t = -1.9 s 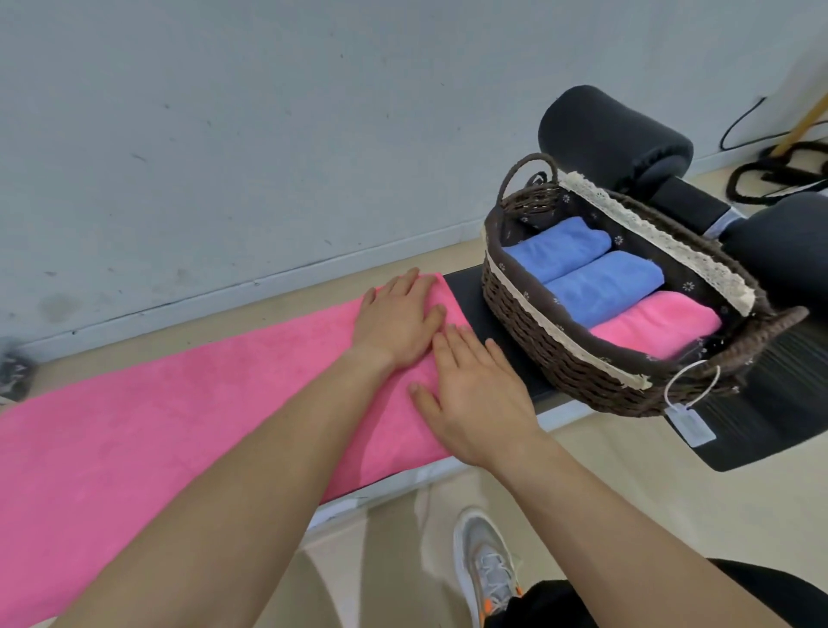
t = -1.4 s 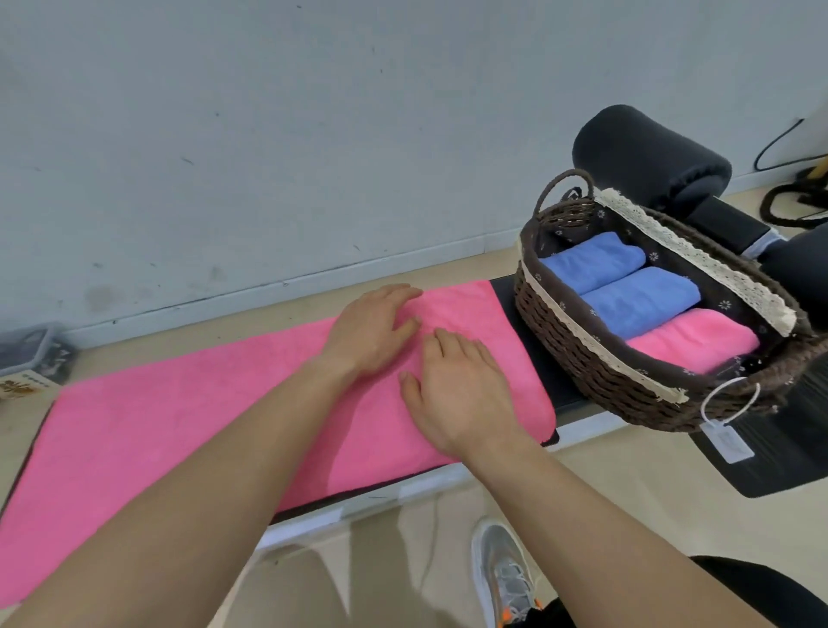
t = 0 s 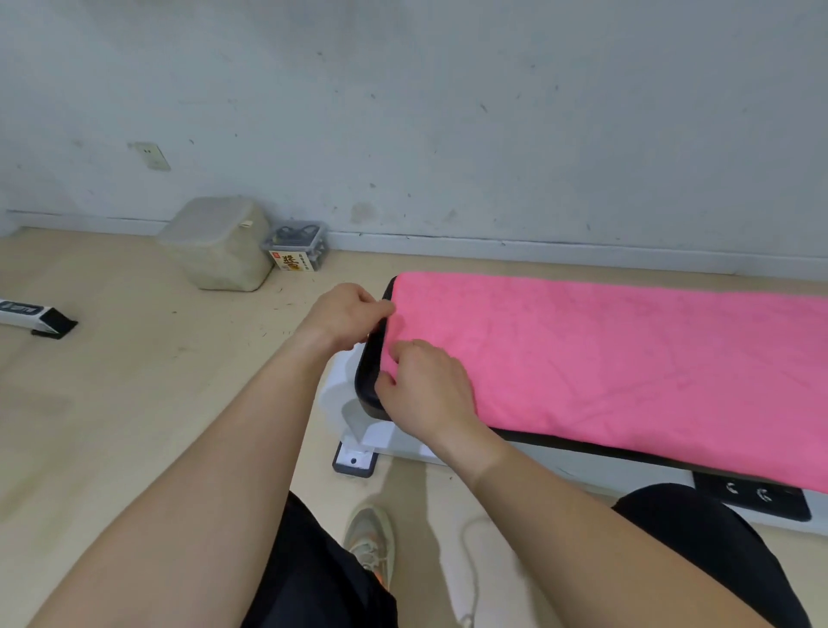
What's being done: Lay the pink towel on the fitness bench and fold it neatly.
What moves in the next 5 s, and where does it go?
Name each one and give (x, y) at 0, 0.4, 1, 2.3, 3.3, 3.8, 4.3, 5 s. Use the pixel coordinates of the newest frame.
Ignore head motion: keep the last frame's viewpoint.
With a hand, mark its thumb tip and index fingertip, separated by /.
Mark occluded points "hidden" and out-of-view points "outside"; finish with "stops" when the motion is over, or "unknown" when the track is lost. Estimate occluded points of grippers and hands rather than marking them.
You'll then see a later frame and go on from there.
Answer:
pink towel: (634, 369) (640, 363) (712, 367) (805, 395) (805, 397) outside outside outside
left hand: (390, 308)/(377, 323) (410, 279)/(409, 275) (452, 270)/(460, 262) outside/(812, 277) (766, 358)/(764, 340) (788, 329)/(808, 322) (827, 342)/(827, 325) (785, 356)/(779, 328)
right hand: (392, 368)/(402, 379) (409, 383)/(434, 407) (519, 385)/(546, 405) outside (785, 321)/(789, 364) (825, 336)/(811, 315) outside outside

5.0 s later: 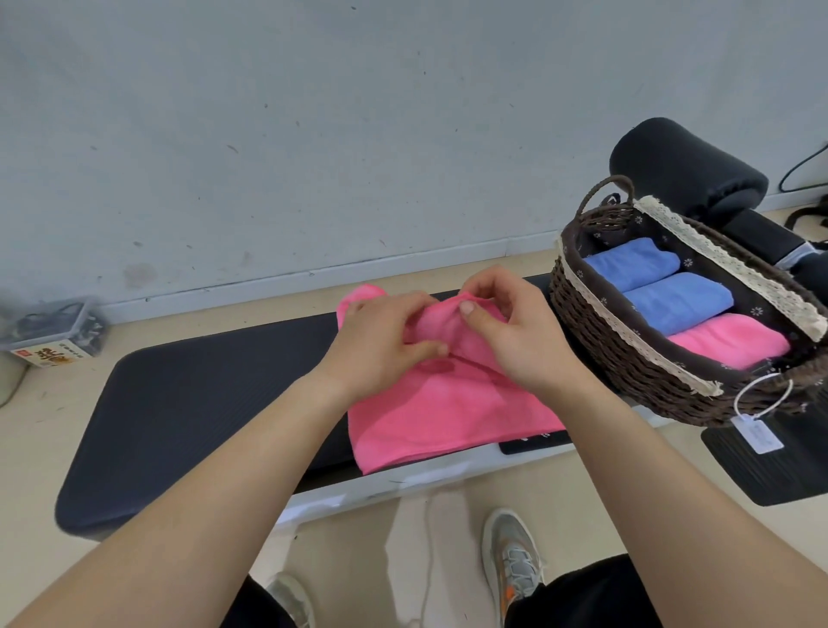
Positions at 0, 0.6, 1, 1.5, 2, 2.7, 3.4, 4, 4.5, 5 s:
pink towel: (440, 388) (435, 378) (395, 396) (301, 414) (291, 444) (351, 377) (331, 386) (330, 394) (339, 392) (338, 390)
left hand: (449, 345)/(440, 323) (316, 363)/(297, 350) (246, 403)/(248, 395) (66, 348)/(66, 342) (2, 315)/(35, 327) (230, 278)/(232, 280) (207, 376)/(208, 368) (199, 461)/(189, 458) (300, 377)/(299, 352) (284, 373)/(254, 333)
right hand: (462, 307)/(459, 303) (496, 271)/(494, 270) (416, 290)/(410, 286) (429, 247)/(426, 252) (466, 297)/(469, 306) (437, 260)/(436, 261) (450, 355)/(442, 350) (467, 434)/(457, 435) (384, 378)/(378, 351) (381, 381)/(416, 327)

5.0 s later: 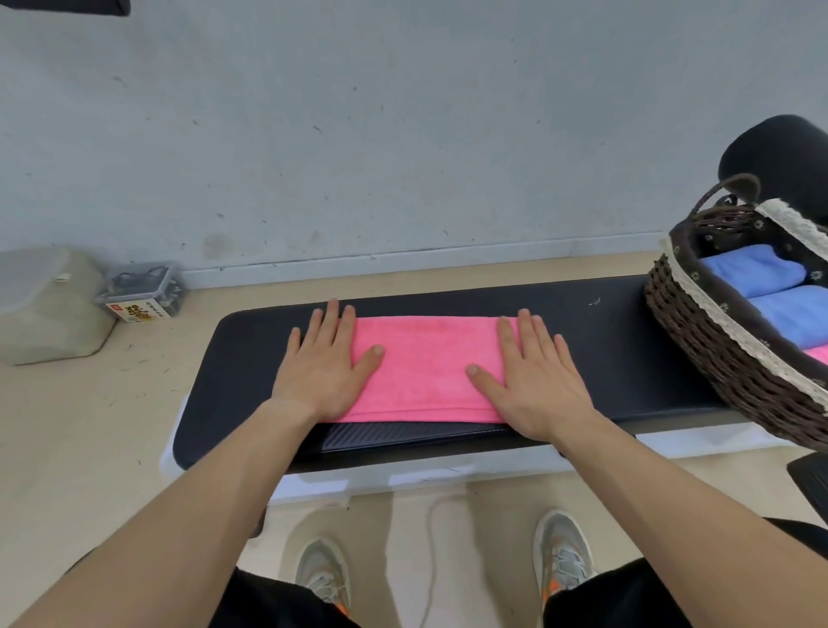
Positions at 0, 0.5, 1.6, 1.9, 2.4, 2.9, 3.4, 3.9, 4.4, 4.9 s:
pink towel: (426, 369) (411, 379) (384, 366) (419, 367) (447, 370) (456, 372) (437, 365) (443, 363) (434, 366) (441, 406)
left hand: (377, 346)/(346, 305) (340, 342)/(327, 315) (336, 292)/(325, 285) (387, 283)/(383, 274) (463, 328)/(472, 339) (469, 306)/(477, 316) (437, 338)/(439, 309) (438, 343)/(429, 301) (409, 339)/(393, 310) (419, 372)/(414, 357)
right hand: (473, 364)/(507, 316) (459, 363)/(472, 315) (388, 400)/(366, 376) (451, 346)/(437, 333) (482, 364)/(484, 337) (516, 327)/(500, 317) (450, 357)/(455, 315) (459, 352)/(457, 308) (445, 344)/(454, 302) (448, 392)/(435, 340)

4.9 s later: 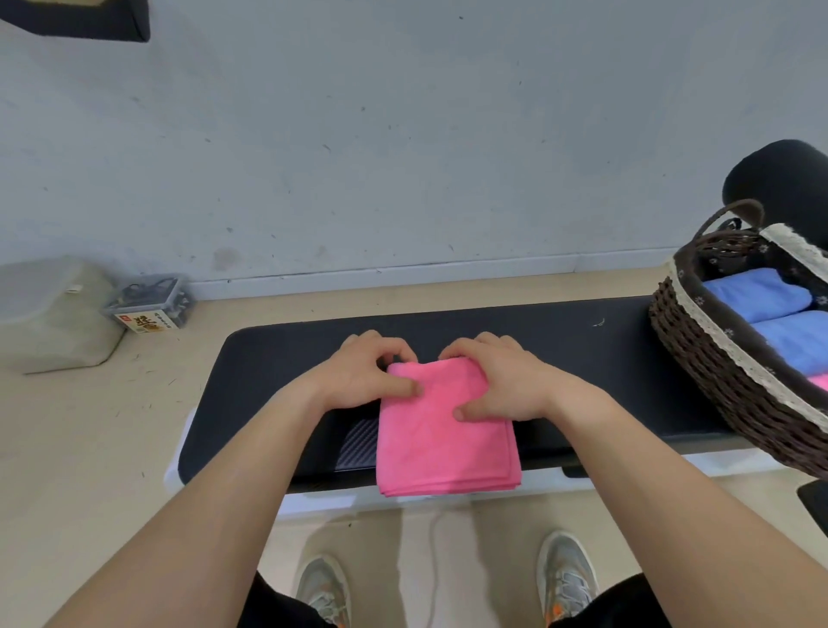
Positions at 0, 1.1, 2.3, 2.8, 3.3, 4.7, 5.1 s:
pink towel: (445, 427) (421, 417) (442, 379) (442, 376) (444, 399) (462, 412) (449, 412)
left hand: (423, 393)/(418, 378) (410, 342)/(385, 357) (404, 351)/(394, 325) (397, 339)/(394, 323) (391, 392)/(400, 381) (441, 363)/(426, 360) (430, 362)/(423, 356)
right hand: (452, 413)/(439, 360) (431, 404)/(453, 347) (487, 353)/(482, 343) (475, 345)/(476, 335) (498, 389)/(485, 371) (481, 370)/(469, 376) (463, 351)/(464, 355)

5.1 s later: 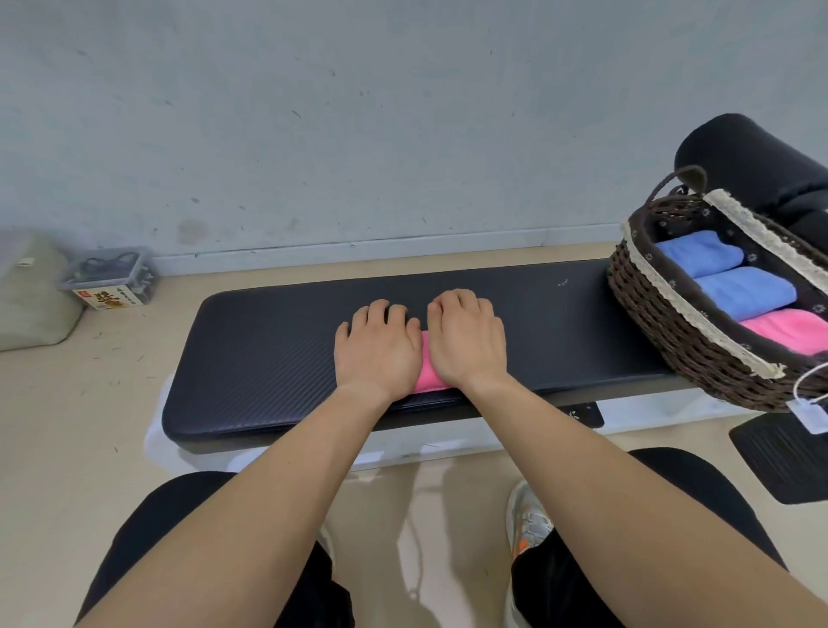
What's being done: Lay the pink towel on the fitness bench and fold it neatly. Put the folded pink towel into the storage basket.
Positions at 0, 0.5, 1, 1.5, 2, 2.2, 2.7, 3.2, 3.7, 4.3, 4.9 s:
pink towel: (426, 364) (427, 383) (422, 363) (583, 314) (755, 233) (736, 251) (719, 267) (728, 263) (714, 245) (714, 245) hidden
left hand: (407, 318)/(400, 316) (406, 322)/(392, 298) (412, 354)/(393, 335) (580, 307)/(545, 288) (719, 230)/(744, 206) (705, 248)/(717, 231) (703, 266)/(688, 245) (715, 257)/(686, 255) (598, 271)/(570, 239) (380, 243)/(367, 222) outside
right hand: (438, 307)/(439, 313) (428, 318)/(434, 300) (440, 336)/(442, 329) (621, 307)/(633, 286) (794, 231)/(813, 228) (759, 243)/(807, 238) (737, 253)/(716, 238) (772, 255)/(726, 236) (766, 275)/(728, 248) (450, 244)/(447, 223) outside

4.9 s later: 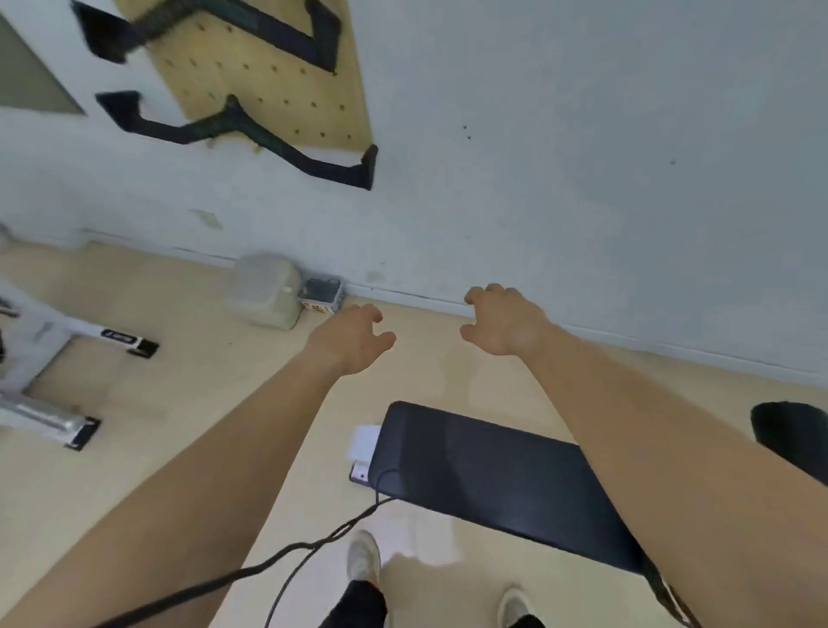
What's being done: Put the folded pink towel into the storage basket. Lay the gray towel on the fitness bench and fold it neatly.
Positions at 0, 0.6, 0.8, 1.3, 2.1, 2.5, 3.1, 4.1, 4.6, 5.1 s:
left hand: (391, 333)/(377, 314) outside outside outside outside outside outside outside outside outside
right hand: (468, 326)/(471, 297) outside outside outside outside outside outside outside outside outside

